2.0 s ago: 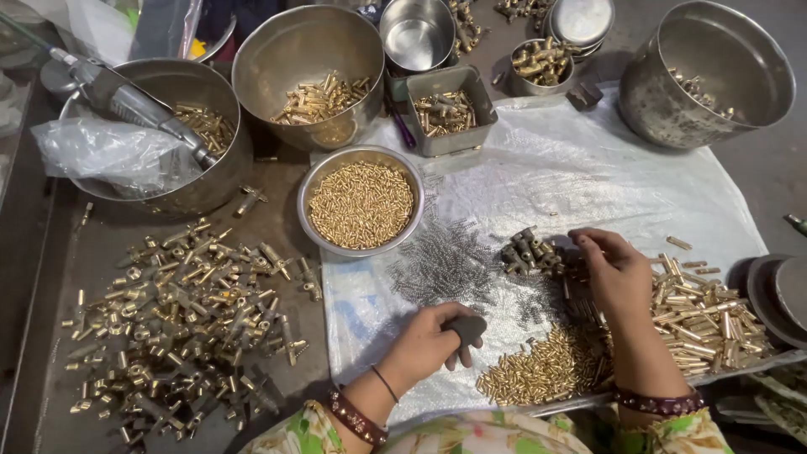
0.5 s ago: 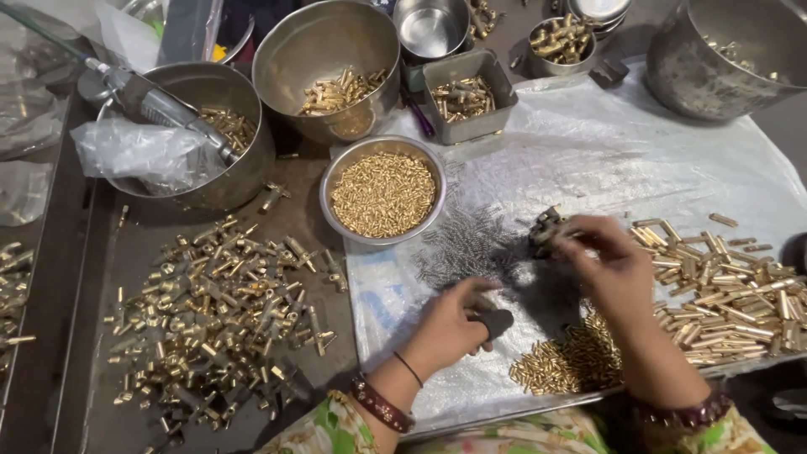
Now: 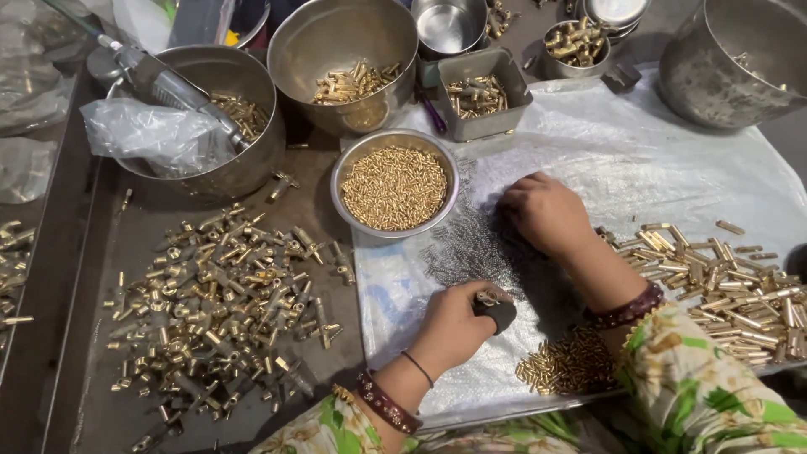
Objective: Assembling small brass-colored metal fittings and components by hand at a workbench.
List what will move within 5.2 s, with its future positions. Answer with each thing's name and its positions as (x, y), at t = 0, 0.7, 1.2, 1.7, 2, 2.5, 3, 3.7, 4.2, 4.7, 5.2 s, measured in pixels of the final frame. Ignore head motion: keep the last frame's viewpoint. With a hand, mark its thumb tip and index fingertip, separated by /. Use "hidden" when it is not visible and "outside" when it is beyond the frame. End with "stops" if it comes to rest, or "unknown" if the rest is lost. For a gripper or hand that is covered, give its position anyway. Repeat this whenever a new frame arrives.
brass valve fitting: (489, 299) (527, 299) (506, 292) (518, 307) (530, 315) (527, 331) (512, 308) (513, 327) hidden hidden hidden
brass valve fitting: hidden (602, 238) (602, 238) (602, 238) (602, 238) (602, 238) (602, 238) (602, 238) (593, 232) (508, 293) (517, 316)
left hand: (490, 320)/(508, 298) (533, 326)/(545, 301) (526, 306)/(534, 291) (517, 330)/(527, 299) (532, 337)/(536, 309) (538, 319)/(544, 319) (514, 279)/(530, 313) (517, 291)/(525, 316) (510, 287)/(532, 287) (530, 303)/(537, 290) (521, 328)/(522, 306)
right hand: (516, 216)/(503, 203) (551, 300)/(552, 284) (666, 231)/(663, 218) (570, 303)/(560, 286) (563, 306)/(553, 290) (556, 317)/(548, 293) (572, 344)/(562, 322) (533, 323)/(537, 308) (602, 240)/(597, 226) (594, 260)/(594, 249) (538, 310)/(537, 294)

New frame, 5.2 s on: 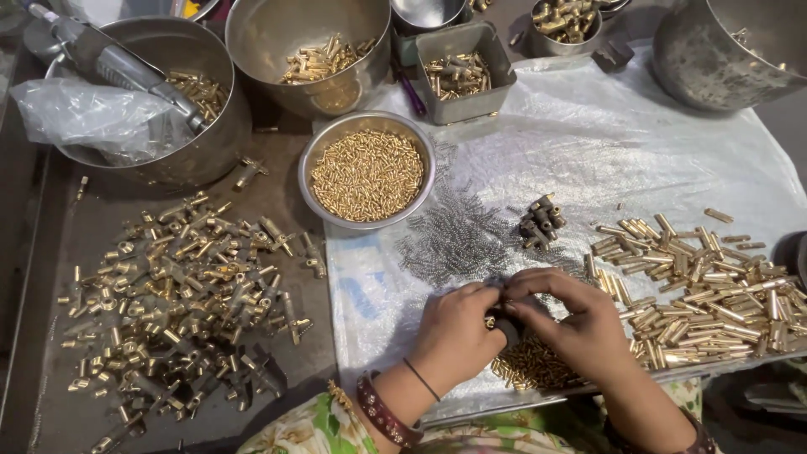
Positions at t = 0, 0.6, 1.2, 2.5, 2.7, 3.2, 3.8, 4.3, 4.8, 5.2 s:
brass valve fitting: (494, 315) (493, 315) (498, 299) (492, 330) (488, 321) (480, 307) (482, 313) hidden hidden hidden
brass valve fitting: hidden hidden hidden hidden hidden hidden hidden (533, 227) (488, 275) (505, 316)
left hand: (498, 328)/(500, 305) (499, 328)/(507, 295) (508, 317)/(523, 302) (506, 301)/(516, 318) (500, 287)/(507, 321) (477, 264)/(495, 306) (483, 279)/(495, 293) (489, 285)/(503, 291) (497, 298)/(501, 281) (509, 337)/(522, 321)
right hand: (515, 310)/(514, 293) (527, 327)/(516, 309) (607, 219)/(613, 212) (585, 235)/(583, 210) (602, 231)/(601, 218) (563, 254)/(558, 243) (507, 309)/(508, 294) (532, 238)/(536, 221) (560, 241)/(559, 230) (536, 233)/(524, 217)

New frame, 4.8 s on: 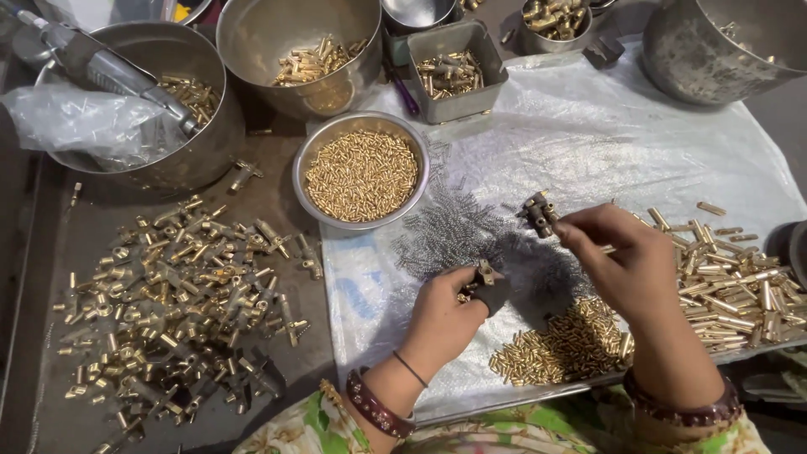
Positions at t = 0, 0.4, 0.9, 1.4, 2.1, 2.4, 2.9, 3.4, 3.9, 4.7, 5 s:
brass valve fitting: (485, 274) (503, 315) (488, 299) (503, 311) (490, 300) (493, 303) (494, 308) (493, 329) (472, 308) (478, 314) (482, 317)
left hand: (494, 296)/(498, 279) (508, 335)/(520, 319) (498, 316)/(505, 295) (510, 333)/(523, 317) (503, 316)/(512, 298) (500, 323)/(504, 294) (504, 325)/(509, 302) (508, 301)/(523, 308) (484, 272)/(500, 295) (485, 273)/(501, 301) (490, 287)/(508, 298)
right hand: (556, 238)/(554, 227) (533, 231)/(520, 216) (510, 294)/(507, 277) (621, 226)/(622, 205) (649, 208)/(649, 197) (539, 290)/(531, 275) (516, 305)/(513, 287) (525, 310)/(520, 286) (524, 340)/(523, 323) (504, 310)/(509, 293) (508, 314)/(515, 299)

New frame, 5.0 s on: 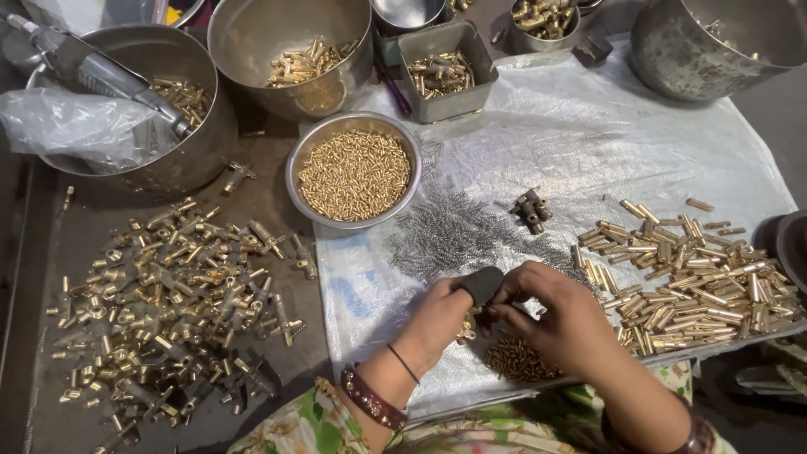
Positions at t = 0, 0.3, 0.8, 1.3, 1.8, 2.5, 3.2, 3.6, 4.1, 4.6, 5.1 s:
brass valve fitting: hidden (531, 213) (468, 286) (476, 279) (480, 278) (479, 276) (494, 301) (489, 304) (483, 298) (472, 295) (472, 304)
left hand: (485, 283)/(503, 293) (503, 301)/(509, 290) (466, 271)/(487, 254) (498, 291)/(503, 279) (487, 299)/(490, 270) (495, 291)/(504, 273) (498, 321)/(507, 288) (502, 322)/(505, 297) (490, 278)/(506, 293) (466, 254)/(491, 284) (471, 264)/(491, 276)
right hand: (503, 309)/(509, 294) (532, 231)/(541, 209) (520, 203)/(516, 191) (516, 206)/(518, 192) (525, 268)/(521, 249) (629, 199)/(637, 189) (520, 282)/(507, 269) (515, 299)/(504, 281) (524, 298)/(516, 280) (512, 319)/(509, 300) (501, 301)/(500, 280)

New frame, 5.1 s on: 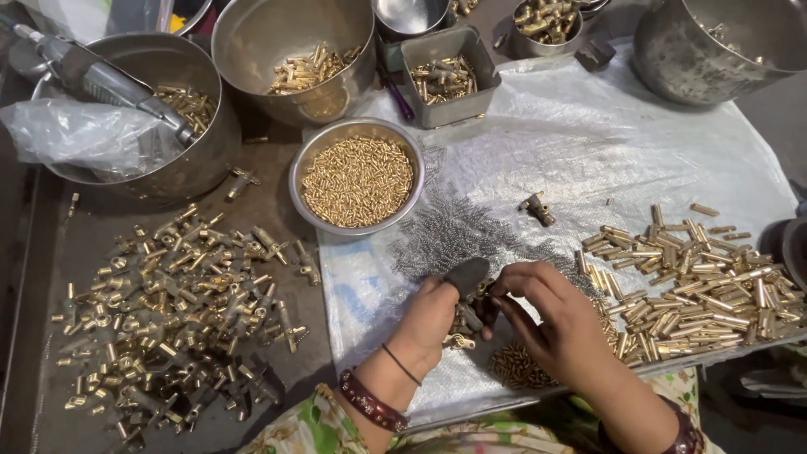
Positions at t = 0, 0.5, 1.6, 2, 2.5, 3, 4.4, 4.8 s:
brass valve fitting: (473, 309) (484, 326) hidden hidden hidden hidden hidden hidden
brass valve fitting: (538, 209) (538, 209) (500, 288) (485, 294) (481, 308) (480, 299) (498, 314) (496, 329)
left hand: (472, 269)/(492, 281) (488, 284)/(506, 306) (488, 300)/(501, 284) (481, 319)/(493, 291) (479, 328)/(491, 294) (492, 318)/(508, 299) (496, 341)/(502, 315) (498, 309)/(507, 321)
right hand: (502, 307)/(501, 286) (508, 316)/(513, 300) (522, 301)/(514, 281) (519, 325)/(514, 304) (508, 318)/(502, 303) (617, 242)/(620, 225) (520, 300)/(516, 297) (522, 326)/(522, 309)

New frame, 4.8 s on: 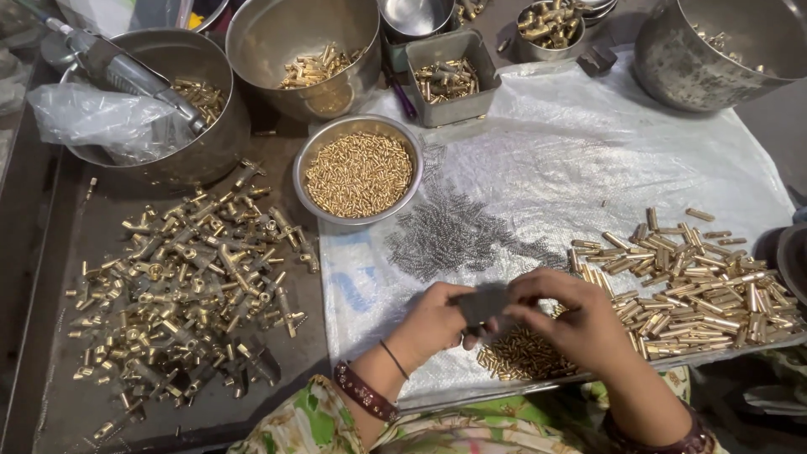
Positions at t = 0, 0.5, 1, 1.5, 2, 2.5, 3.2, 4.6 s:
large steel pot: (718, 50) (718, 50) (718, 50) (718, 50) (683, 39) (663, 59) (639, 84) hidden
heap of dark brass fittings: (720, 45) (720, 45) (720, 45) (720, 45) (692, 46) (639, 101) (582, 161) (526, 167)
brass valve fitting: (485, 323) (461, 304) (463, 303) (467, 313) hidden hidden hidden hidden
left hand: (489, 304)/(498, 317) (461, 262)/(477, 307) (453, 282)/(465, 294) (468, 276)/(482, 301) (477, 304)/(485, 315) (481, 311)/(482, 328) (481, 310)/(479, 331) (474, 314)/(477, 331)
right hand: (511, 320)/(511, 304) (537, 334)/(515, 312) (481, 312)/(479, 289) (502, 287)/(504, 270) (634, 107)/(664, 87) unknown

